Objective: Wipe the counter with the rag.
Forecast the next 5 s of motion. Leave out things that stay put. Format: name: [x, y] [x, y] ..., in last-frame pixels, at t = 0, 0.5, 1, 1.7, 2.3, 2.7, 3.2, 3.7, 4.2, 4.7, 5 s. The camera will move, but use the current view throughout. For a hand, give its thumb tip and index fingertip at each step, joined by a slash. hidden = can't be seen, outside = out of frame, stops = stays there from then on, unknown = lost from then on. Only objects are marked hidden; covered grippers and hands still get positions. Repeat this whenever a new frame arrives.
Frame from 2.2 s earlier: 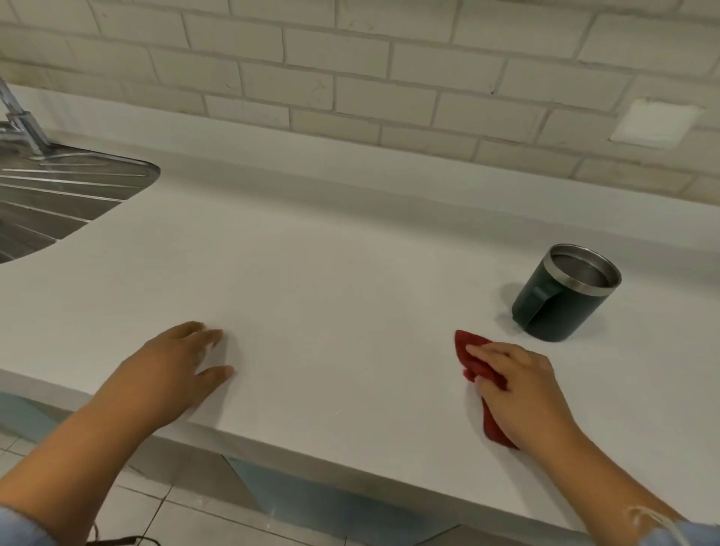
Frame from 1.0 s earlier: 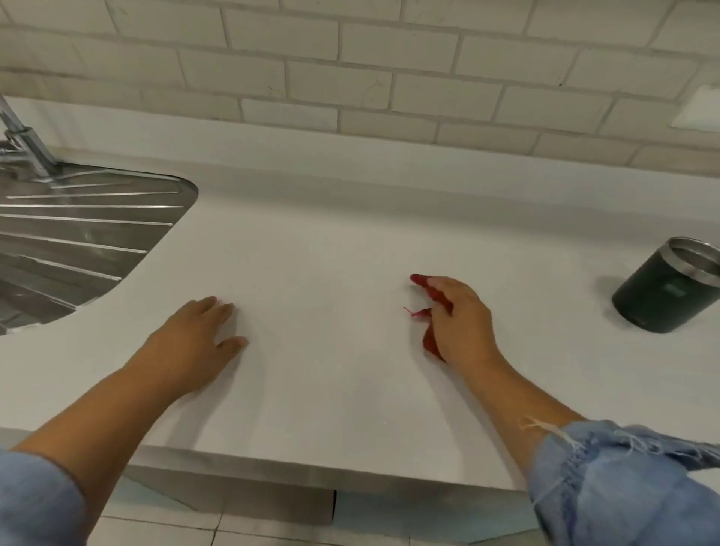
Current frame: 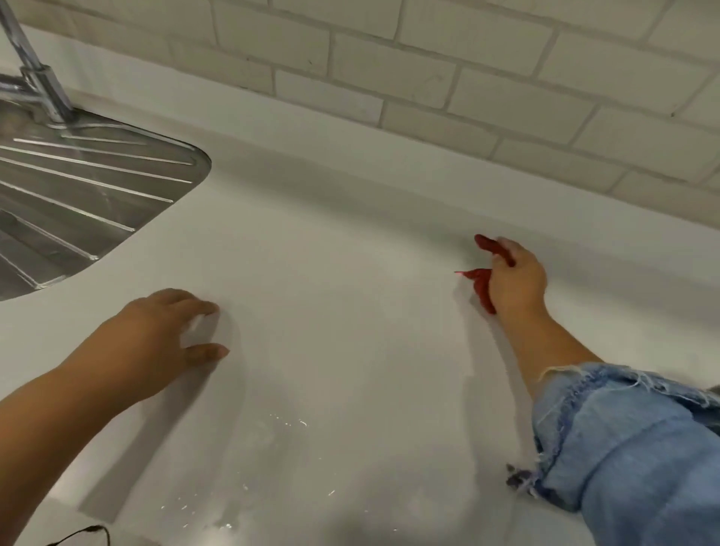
red rag: [486, 277] [519, 248] [294, 311] [337, 346] [337, 390] [433, 387] [263, 310] [291, 355] [348, 301] [222, 273] [398, 249]
left hand: [229, 355]/[220, 310] [252, 344]/[229, 296] [246, 337]/[226, 286] [222, 333]/[211, 292] [164, 436]/[155, 331] [147, 420]/[137, 330] [97, 390]/[73, 313] [100, 388]/[77, 310] [38, 374]/[16, 314] [40, 371]/[16, 310] [41, 372]/[16, 307]
right hand: [500, 258]/[489, 241] [513, 248]/[518, 252] [304, 312]/[272, 301] [323, 325]/[309, 303] [337, 404]/[336, 357] [435, 372]/[434, 336] [269, 310]/[260, 284] [283, 380]/[291, 334] [353, 291]/[346, 262] [229, 273]/[220, 251] [410, 240]/[413, 219]

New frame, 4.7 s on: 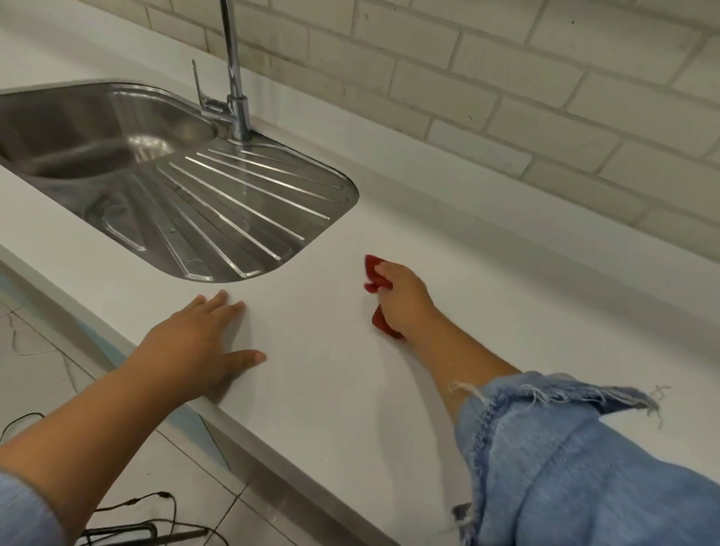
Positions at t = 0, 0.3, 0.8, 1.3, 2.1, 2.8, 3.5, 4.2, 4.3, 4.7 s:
red rag: [379, 290] [539, 297] [374, 247] [459, 282] [437, 344] [542, 426] [508, 458] [347, 386] [311, 343] [323, 294]
left hand: [269, 348]/[245, 293] [270, 349]/[246, 291] [270, 350]/[247, 291] [269, 350]/[246, 291] [276, 344]/[256, 293] [610, 527]/[595, 450] [512, 507]/[517, 454] [334, 418]/[357, 391] [300, 371]/[320, 346] [316, 307]/[327, 291]
right hand: [387, 292]/[378, 271] [556, 292]/[559, 272] [377, 256]/[371, 238] [460, 270]/[454, 252] [448, 318]/[432, 292] [626, 458]/[640, 436] [619, 458]/[627, 432] [588, 435]/[593, 410] [552, 414]/[555, 388] [528, 401]/[530, 373]

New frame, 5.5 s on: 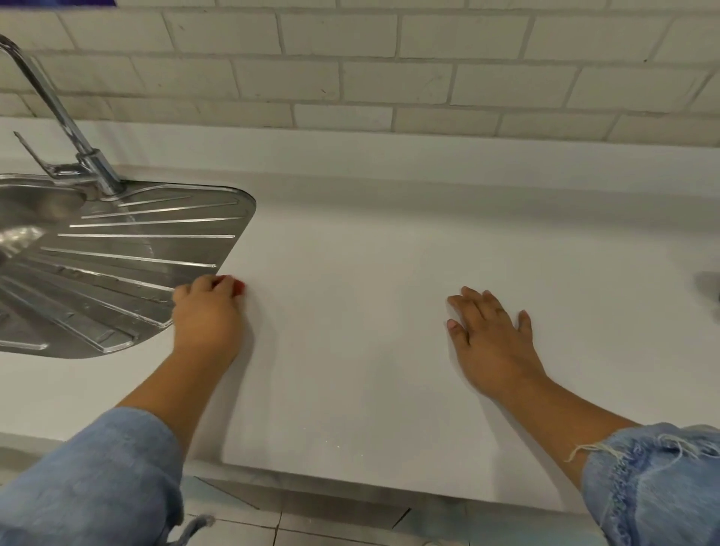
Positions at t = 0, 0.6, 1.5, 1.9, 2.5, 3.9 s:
red rag: [231, 288] [261, 267] [317, 235] [292, 218] [231, 238] [273, 343]
left hand: [232, 296]/[233, 285] [275, 282]/[276, 270] [328, 248]/[330, 239] [290, 216]/[289, 214] [225, 238]/[226, 237] [282, 361]/[286, 335]
right hand: [456, 318]/[452, 295] [453, 290]/[450, 283] [444, 269]/[444, 248] stops

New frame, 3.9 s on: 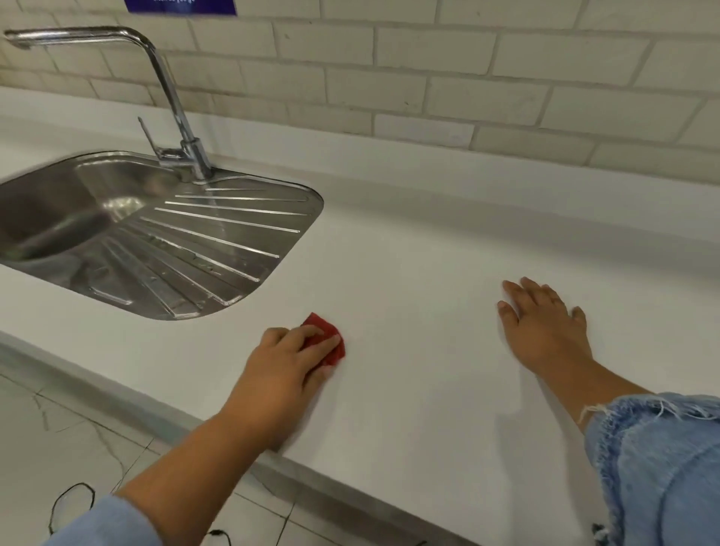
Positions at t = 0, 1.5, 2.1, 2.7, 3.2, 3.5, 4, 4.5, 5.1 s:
red rag: [322, 340] [255, 288] [394, 253] [283, 253] [336, 295] [249, 282] [252, 283] [336, 296] [530, 323]
left hand: [328, 359]/[335, 335] [257, 298]/[262, 284] [400, 266]/[405, 252] [283, 256]/[278, 251] [343, 317]/[346, 298] [254, 294]/[258, 278] [266, 274]/[266, 268] [322, 251]/[334, 253] [510, 260]/[521, 262]
right hand: [507, 303]/[511, 279] [508, 302]/[511, 280] [507, 301]/[511, 279] [506, 299]/[510, 279] [506, 300]/[510, 279] [506, 301]/[510, 280] [481, 311]/[471, 298] [378, 280]/[394, 228] [572, 287]/[558, 288]

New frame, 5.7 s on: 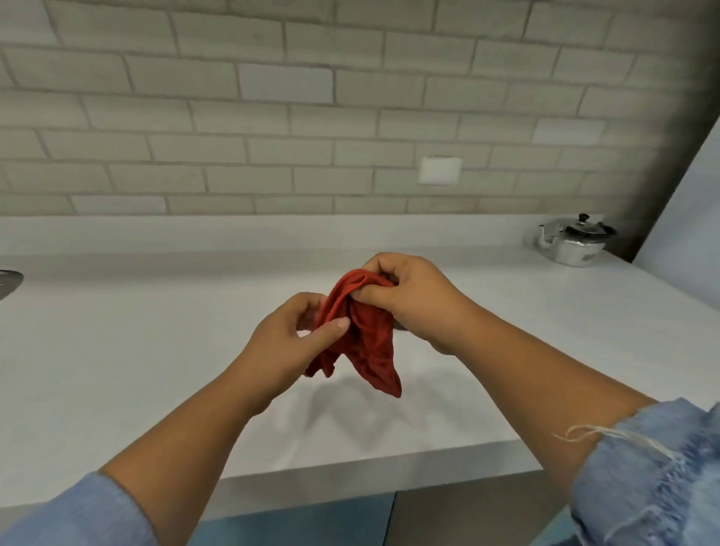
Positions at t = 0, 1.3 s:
red rag: [358, 329] [608, 283]
left hand: [349, 321]/[344, 308] [537, 257]/[542, 253]
right hand: [348, 289]/[351, 289] [607, 247]/[593, 248]

